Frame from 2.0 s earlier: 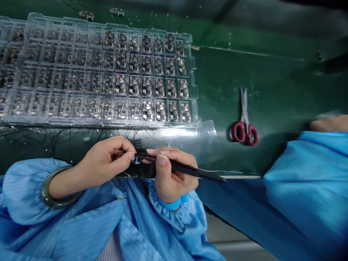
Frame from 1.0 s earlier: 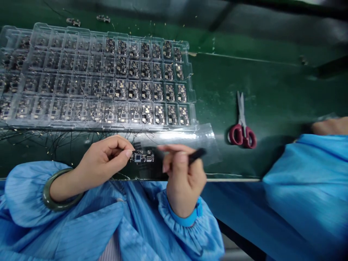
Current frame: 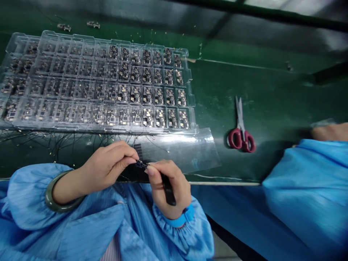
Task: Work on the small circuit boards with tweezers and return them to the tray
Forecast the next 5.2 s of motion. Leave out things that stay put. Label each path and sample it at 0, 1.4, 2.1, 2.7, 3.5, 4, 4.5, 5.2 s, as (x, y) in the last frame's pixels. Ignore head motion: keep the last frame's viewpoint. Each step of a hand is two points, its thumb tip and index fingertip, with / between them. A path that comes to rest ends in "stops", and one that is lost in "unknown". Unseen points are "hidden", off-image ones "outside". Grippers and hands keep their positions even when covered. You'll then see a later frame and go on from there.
black tweezers: (167, 188) (307, 218) (109, 80) (110, 85) (182, 151) (184, 166) (182, 171) (192, 170)
small black circuit board: (142, 166) (254, 151) hidden hidden (112, 71) stops
small black circuit board: hidden hidden hidden hidden (107, 130) (150, 159) (149, 160) (145, 192)
left hand: (131, 157)/(137, 162) (125, 147)/(130, 141) (46, 124)/(55, 122) (34, 62)/(31, 67) (88, 124)/(80, 131) (141, 156)/(141, 153) (141, 153)/(140, 157) (138, 181)/(138, 189)
right hand: (149, 167)/(147, 168) (248, 157)/(255, 147) (111, 80)/(110, 76) (116, 88)/(110, 79) (162, 147)/(151, 134) (160, 155)/(153, 156) (157, 157)/(152, 157) (171, 158)/(172, 160)

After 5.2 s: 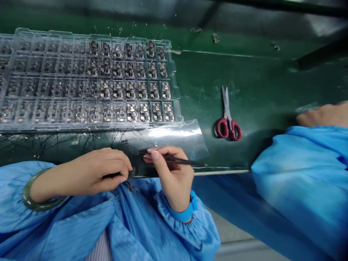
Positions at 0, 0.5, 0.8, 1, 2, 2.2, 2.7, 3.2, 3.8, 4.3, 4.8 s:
black tweezers: (175, 160) (163, 156) (163, 157) (164, 156) (175, 161) (173, 157) (163, 152) (181, 155) (164, 156) stops
small black circuit board: (129, 186) (126, 180) (125, 179) (125, 180) (128, 175) (124, 189) (111, 218) (122, 170) (127, 160) stops
clear plastic sheet with black pads: (164, 144) (164, 144) (164, 144) (164, 144) (164, 148) (165, 146) (158, 147) (161, 145) (160, 141) stops
left hand: (123, 176)/(123, 184) (122, 174)/(120, 180) (121, 174)/(120, 180) (121, 173)/(119, 180) (123, 169)/(123, 173) (119, 175)/(114, 183) (107, 190)/(106, 197) (120, 161)/(119, 166) (122, 152)/(118, 159) stops
right hand: (154, 150)/(157, 152) (143, 148)/(145, 154) (143, 148)/(146, 153) (144, 148)/(147, 152) (169, 150)/(167, 157) (163, 148)/(162, 151) (158, 145)/(156, 153) (186, 145)/(175, 152) (152, 146)/(154, 151) (146, 143)/(149, 149) (143, 146)/(148, 150)

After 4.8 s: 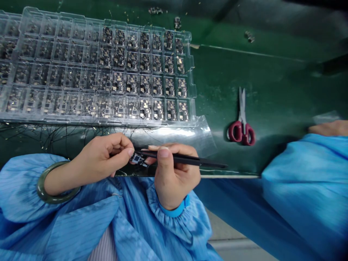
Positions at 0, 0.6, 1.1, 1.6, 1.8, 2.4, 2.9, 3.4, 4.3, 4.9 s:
black tweezers: (181, 159) (213, 187) (162, 173) (164, 174) (168, 176) hidden (102, 101) (259, 127) (178, 158) (178, 156)
small black circuit board: (139, 159) (141, 159) (134, 160) (138, 160) (140, 163) hidden hidden (104, 81) stops
left hand: (133, 151)/(129, 156) (132, 151)/(129, 158) (129, 151)/(123, 155) (128, 150)/(132, 156) (131, 153)/(132, 159) (140, 193)/(149, 169) (138, 187)/(144, 173) (137, 188)/(150, 165) (140, 177)/(147, 162) (140, 177)/(146, 162)
right hand: (160, 146)/(164, 151) (203, 173)/(181, 166) (140, 157)/(140, 161) (142, 160)/(143, 161) (144, 165)/(145, 163) unknown

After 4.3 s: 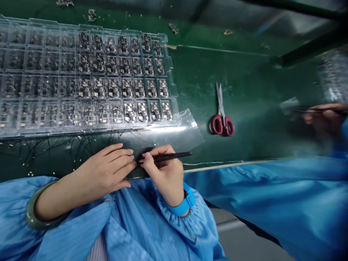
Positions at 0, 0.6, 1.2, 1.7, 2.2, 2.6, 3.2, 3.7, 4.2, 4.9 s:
black tweezers: (165, 157) (165, 155) (165, 156) (166, 155) (169, 156) (169, 161) (191, 179) (173, 173) (171, 174) (170, 175)
left hand: (131, 180)/(137, 165) (131, 180)/(136, 165) (131, 180)/(137, 164) (130, 179)/(138, 164) (131, 179)/(136, 166) (129, 168)/(131, 163) (119, 163)/(125, 166) (119, 168)/(126, 170) stops
right hand: (145, 153)/(148, 156) (146, 151)/(149, 154) (144, 152)/(148, 156) (143, 152)/(147, 155) (146, 151)/(151, 155) (155, 153)/(156, 158) (175, 176)/(174, 170) (158, 172)/(161, 165) (153, 172)/(160, 165) (150, 174)/(159, 166)

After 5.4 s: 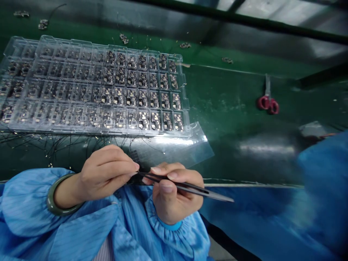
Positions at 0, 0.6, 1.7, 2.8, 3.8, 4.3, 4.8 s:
black tweezers: (186, 186) (190, 184) (194, 172) (178, 155) (182, 148) (180, 149) (177, 152)
left hand: (133, 170)/(139, 171) (131, 166)/(137, 166) (128, 165)/(125, 170) (37, 80)/(39, 78) (28, 71)/(30, 71) (21, 69)/(24, 67) (41, 68)/(36, 70)
right hand: (159, 179)/(172, 176) (169, 175)/(177, 171) (177, 159)/(177, 164) (164, 145)/(164, 150) (164, 138)/(166, 143) (163, 139)/(166, 143) (162, 144)/(162, 148)

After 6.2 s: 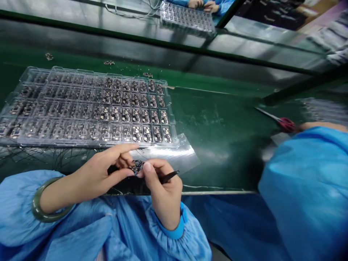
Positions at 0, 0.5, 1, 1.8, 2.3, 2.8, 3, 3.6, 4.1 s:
black tweezers: (167, 177) (174, 171) (172, 171) (172, 176) (172, 180) (175, 180) (176, 173) (172, 170) (187, 170)
small black circuit board: (137, 167) (140, 160) (139, 159) (140, 161) (139, 164) (140, 163) (141, 160) (141, 158) (143, 173)
left hand: (129, 170)/(140, 148) (128, 159)/(131, 161) (126, 159)/(128, 159) (128, 160)/(127, 163) unknown
right hand: (145, 163)/(141, 168) (154, 158)/(148, 162) (151, 157)/(147, 161) (149, 159)/(145, 164) (154, 161)/(149, 167) (155, 162)/(148, 165) (155, 158)/(151, 165) (154, 156)/(151, 163) (213, 160)/(186, 162)

